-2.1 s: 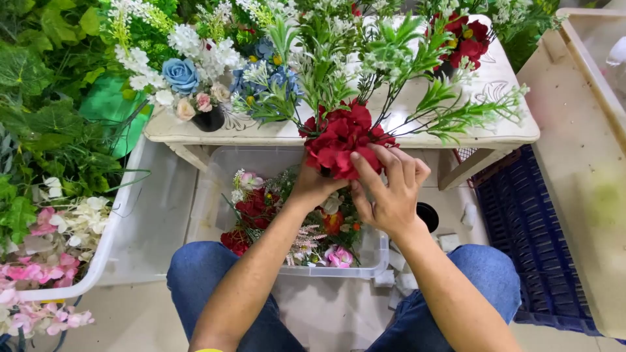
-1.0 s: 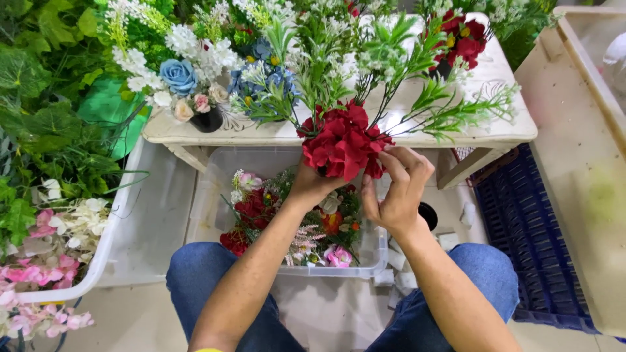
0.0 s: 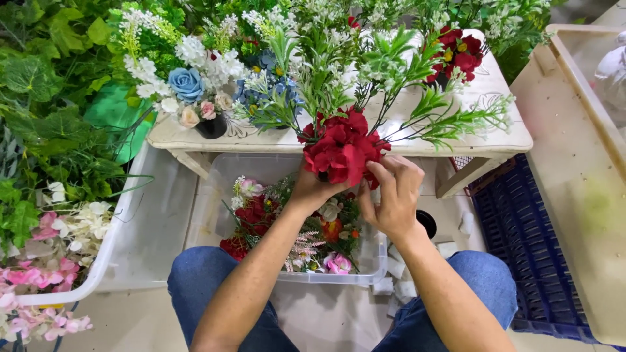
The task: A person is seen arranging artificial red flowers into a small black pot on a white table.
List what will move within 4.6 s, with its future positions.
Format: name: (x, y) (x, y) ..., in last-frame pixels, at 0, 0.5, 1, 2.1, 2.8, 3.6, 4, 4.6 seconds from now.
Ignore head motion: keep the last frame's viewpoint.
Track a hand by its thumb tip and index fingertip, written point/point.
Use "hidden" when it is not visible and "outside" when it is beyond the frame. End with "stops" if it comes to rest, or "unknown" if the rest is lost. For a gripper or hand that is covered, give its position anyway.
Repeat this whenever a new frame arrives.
left hand: (362, 178)/(345, 147) (361, 180)/(343, 146) (361, 178)/(344, 147) (360, 182)/(345, 141) (365, 179)/(343, 173) (360, 180)/(337, 178) stops
right hand: (364, 179)/(370, 162) (362, 179)/(372, 163) (360, 183)/(364, 171) (348, 191)/(345, 162) (373, 179)/(377, 165) (385, 169)/(387, 159) (387, 166)/(392, 153) (361, 173)/(361, 179)

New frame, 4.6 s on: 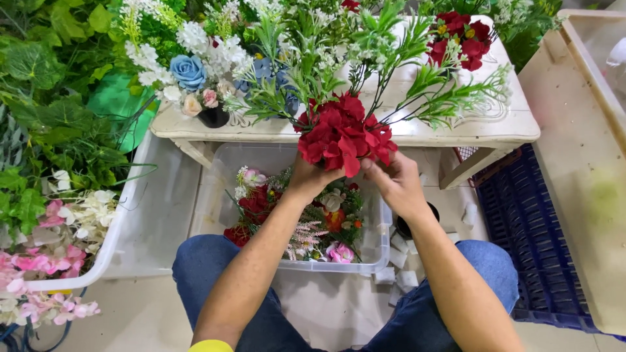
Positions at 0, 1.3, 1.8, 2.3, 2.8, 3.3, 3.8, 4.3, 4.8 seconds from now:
red flower arrangement with green sprigs in small black pot: (344, 128) (345, 130) (348, 134) (349, 136) (350, 137) stops
left hand: (365, 163)/(338, 163) (368, 162)/(336, 168) (368, 167)/(350, 162) (366, 171)/(352, 159) (364, 175)/(351, 163) (367, 176)/(355, 151) stops
right hand: (364, 161)/(364, 167) (379, 159)/(395, 135) (370, 155)/(379, 147) (369, 159)/(384, 140) (381, 153)/(379, 148) (382, 149)/(383, 144) (398, 145)/(400, 148) (381, 147)/(381, 153) (371, 152)/(377, 148)

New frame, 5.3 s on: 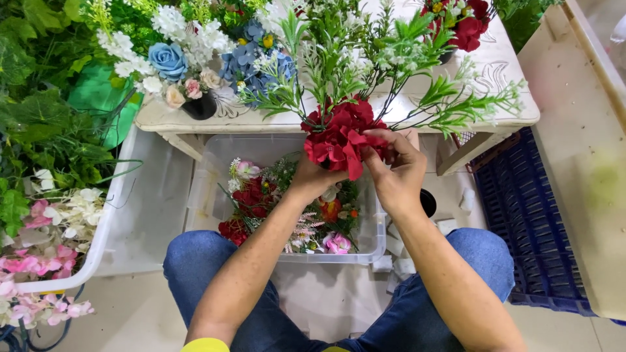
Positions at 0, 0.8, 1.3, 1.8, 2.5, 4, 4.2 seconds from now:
red flower arrangement with green sprigs in small black pot: (344, 130) (344, 128) (342, 125) (341, 126) (340, 122) (339, 117) (338, 116)
left hand: (359, 171)/(348, 144) (358, 164)/(347, 145) (362, 162)/(348, 139) (363, 160)/(351, 133) (360, 157)/(350, 136) (360, 157)/(346, 128) (360, 155)/(345, 130)
right hand: (360, 148)/(367, 133) (386, 129)/(397, 136) (368, 145)/(373, 129) (357, 163)/(350, 129) (361, 154)/(372, 138) (362, 152)/(370, 148) (378, 144)/(382, 140)

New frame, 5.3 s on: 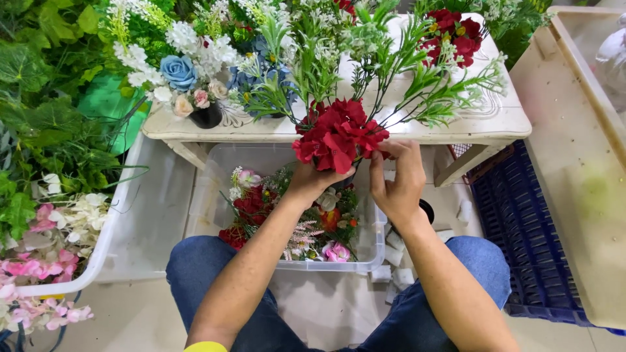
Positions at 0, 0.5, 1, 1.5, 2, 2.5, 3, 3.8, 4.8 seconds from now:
left hand: (359, 170)/(348, 144) (356, 169)/(345, 143) (353, 170)/(343, 144) (353, 168)/(342, 148) (351, 167)/(339, 152) (354, 169)/(340, 153) (358, 170)/(344, 157) (357, 171)/(344, 152) (356, 171)/(343, 150)
right hand: (378, 148)/(379, 144) (396, 140)/(392, 134) (377, 150)/(382, 143) (407, 144)/(410, 134) (381, 147)/(382, 146) (374, 151)/(381, 132) (379, 147)/(382, 144) (403, 143)/(402, 140) (388, 144)/(386, 141)

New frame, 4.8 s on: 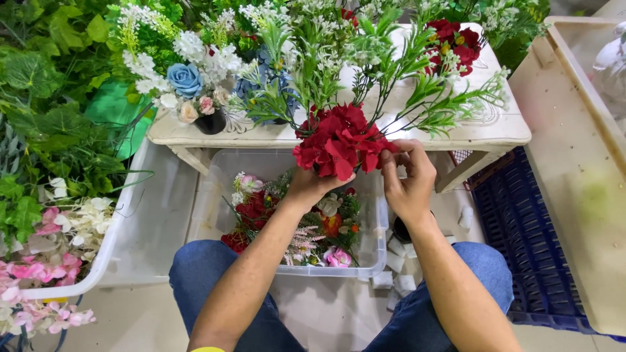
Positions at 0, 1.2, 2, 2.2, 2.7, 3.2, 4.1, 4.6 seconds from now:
right hand: (389, 149)/(387, 146) (391, 150)/(388, 147) (398, 153)/(395, 144) (403, 152)/(401, 144) (371, 165)/(369, 155) (366, 164)/(365, 151) (363, 166)/(362, 174) (364, 160)/(366, 164)

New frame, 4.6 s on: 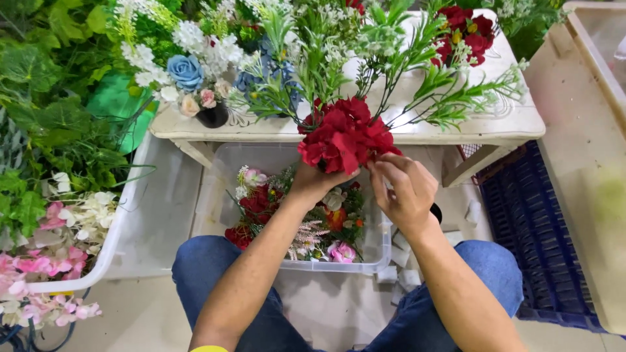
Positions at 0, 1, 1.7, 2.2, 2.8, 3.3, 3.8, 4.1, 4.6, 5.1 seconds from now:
left hand: (367, 169)/(351, 153) (370, 170)/(356, 148) (370, 171)/(355, 153) (369, 171)/(353, 152) (367, 170)/(354, 149) (367, 170)/(352, 153) (370, 175)/(358, 151) (366, 174)/(353, 145) (364, 174)/(351, 142) (364, 173)/(352, 139)
right hand: (370, 158)/(371, 162) (373, 162)/(384, 142) (369, 163)/(375, 148) (369, 164)/(374, 150) (368, 162)/(372, 150) (376, 162)/(380, 158) (361, 171)/(352, 145) (365, 169)/(369, 156) (365, 168)/(368, 158) (365, 168)/(373, 156)

